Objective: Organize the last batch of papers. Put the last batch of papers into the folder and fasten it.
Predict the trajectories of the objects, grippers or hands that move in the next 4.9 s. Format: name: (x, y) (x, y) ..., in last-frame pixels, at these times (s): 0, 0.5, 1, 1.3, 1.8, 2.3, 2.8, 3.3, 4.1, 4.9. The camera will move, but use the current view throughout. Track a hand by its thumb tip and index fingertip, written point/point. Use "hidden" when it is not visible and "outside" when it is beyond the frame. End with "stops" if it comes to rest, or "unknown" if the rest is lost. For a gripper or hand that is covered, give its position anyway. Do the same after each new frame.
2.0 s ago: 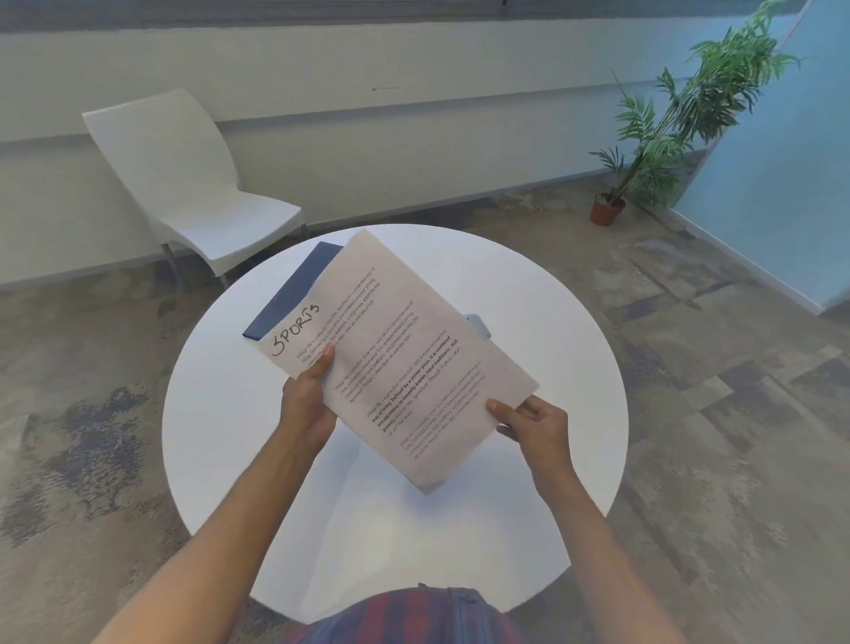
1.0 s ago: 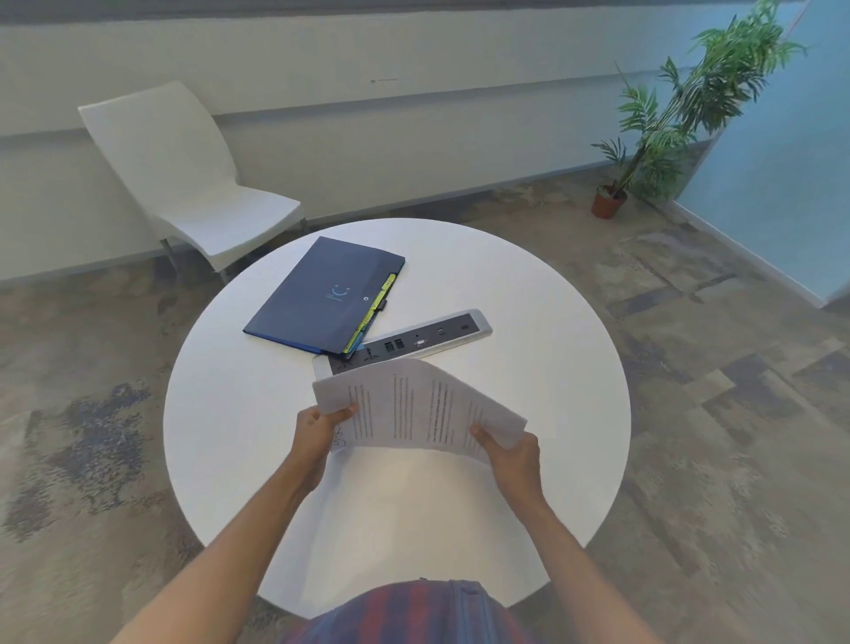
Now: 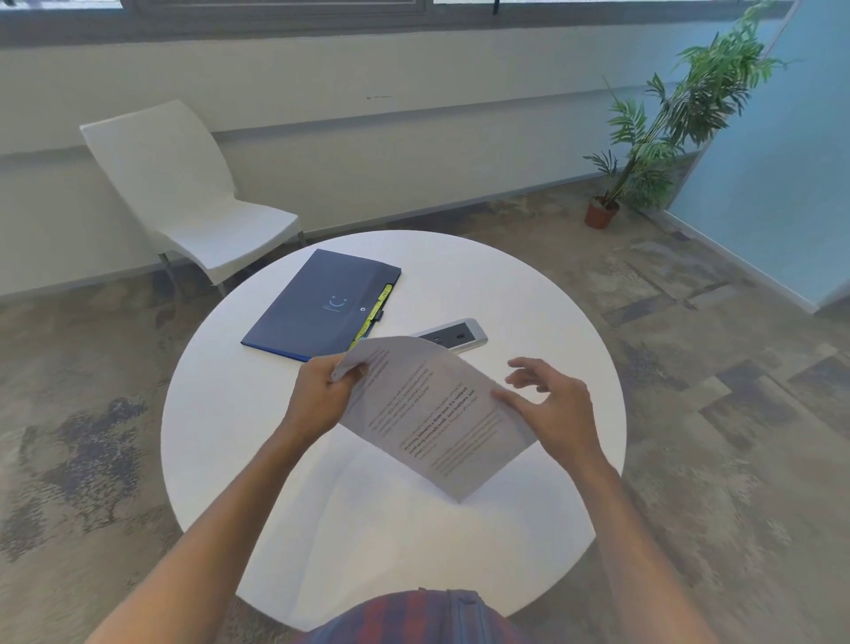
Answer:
stack of printed papers marked SPORTS: (432, 413) (448, 392) (443, 383) (435, 376) (422, 408) (429, 402) (427, 396) (426, 380) (444, 353) (450, 359)
dark expanding folder with smiley logo: (323, 304) (323, 304) (323, 304) (323, 304) (323, 304) (323, 304) (323, 304) (323, 304) (323, 304) (351, 215)
left hand: (360, 360)/(370, 378) (379, 329)/(340, 293) (393, 385)/(403, 379) (383, 384)/(391, 379) (377, 413)/(384, 403) (387, 411)/(394, 409) (389, 396)/(392, 387) (390, 372)/(391, 368) (382, 325)/(382, 332) (360, 335)/(338, 313)
right hand: (496, 389)/(507, 367) (491, 375)/(488, 374) (492, 382)/(487, 373) (470, 395)/(472, 380) (456, 416)/(456, 406) (465, 404)/(463, 400) (468, 386)/(462, 380) (460, 371)/(457, 364) (469, 357)/(467, 354) (474, 361)/(472, 358)

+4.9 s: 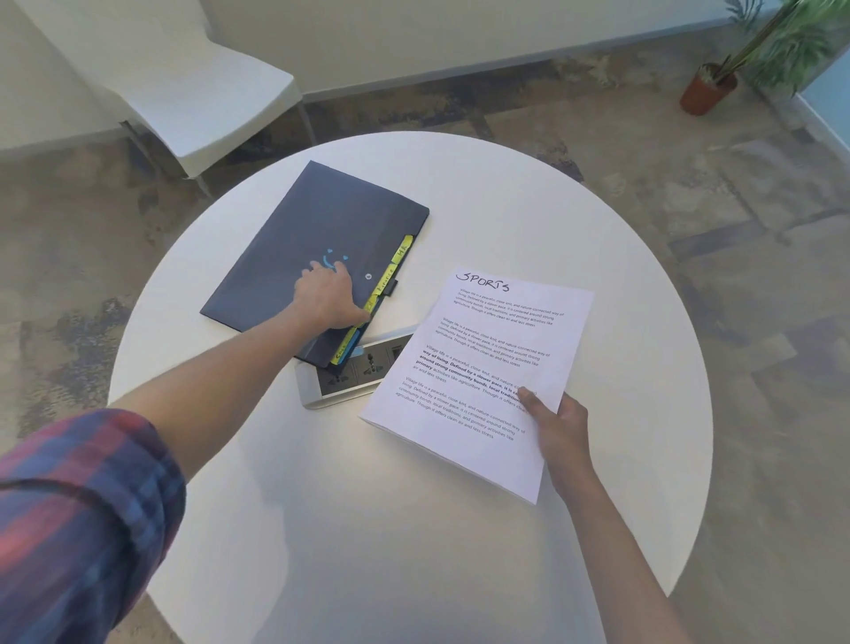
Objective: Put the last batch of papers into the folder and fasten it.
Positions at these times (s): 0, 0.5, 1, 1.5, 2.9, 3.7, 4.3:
stack of printed papers marked SPORTS: (486, 380) (481, 378) (480, 379) (478, 378) (409, 307) (409, 324) (430, 313)
dark expanding folder with smiley logo: (316, 260) (317, 260) (314, 265) (314, 266) (328, 263) (359, 293) (367, 344)
left hand: (365, 315)/(336, 275) (340, 281)/(378, 240) (351, 338)/(336, 290) (341, 339)/(340, 288) (333, 305)/(358, 265) (360, 329)/(384, 288) (399, 378)/(398, 352)
right hand: (520, 390)/(518, 384) (519, 389)/(514, 383) (517, 390)/(514, 384) (515, 390)/(511, 383) (449, 308)/(443, 301) (419, 320)/(419, 322) (414, 368)/(411, 359)

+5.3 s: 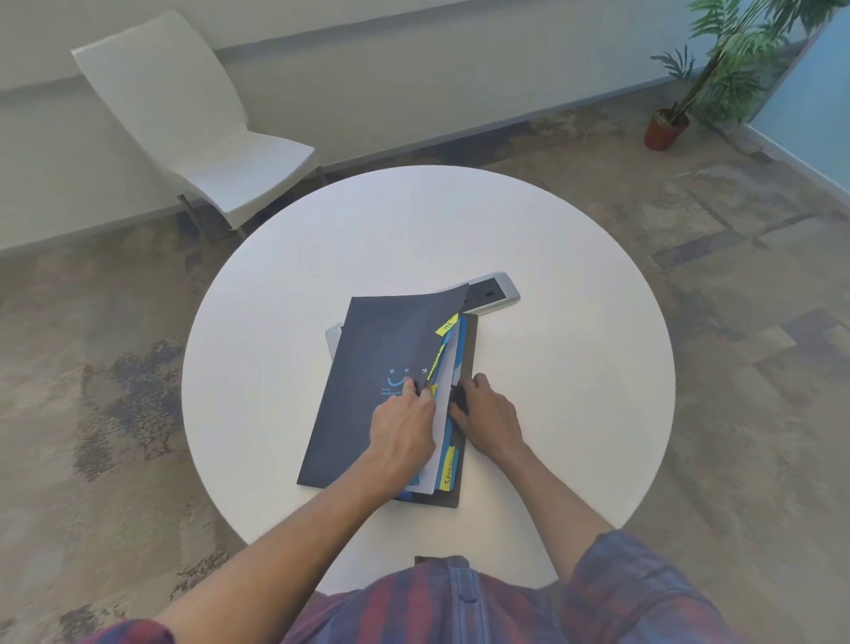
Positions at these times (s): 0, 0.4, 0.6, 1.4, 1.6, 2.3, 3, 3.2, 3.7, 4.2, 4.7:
dark expanding folder with smiley logo: (385, 393) (394, 400) (394, 401) (394, 400) (393, 400) (393, 401) (401, 405) (401, 397) (393, 311) (392, 256) (387, 238)
left hand: (416, 421)/(421, 389) (442, 447)/(446, 406) (458, 463)/(469, 412) (439, 475)/(429, 415) (438, 473)/(427, 415) (435, 464)/(426, 416) (351, 436)/(320, 419) (347, 432)/(322, 415) (343, 349)/(330, 321) (367, 302)/(346, 279) (359, 277)/(338, 260)
right hand: (453, 402)/(462, 391) (489, 406)/(481, 403) (486, 408)/(481, 406) (453, 407)/(452, 396) (457, 411)/(448, 400) (459, 432)/(448, 392) (450, 436)/(471, 422) (452, 436)/(468, 415) (452, 333)/(456, 300) (428, 291)/(429, 274) (426, 260)/(431, 241)

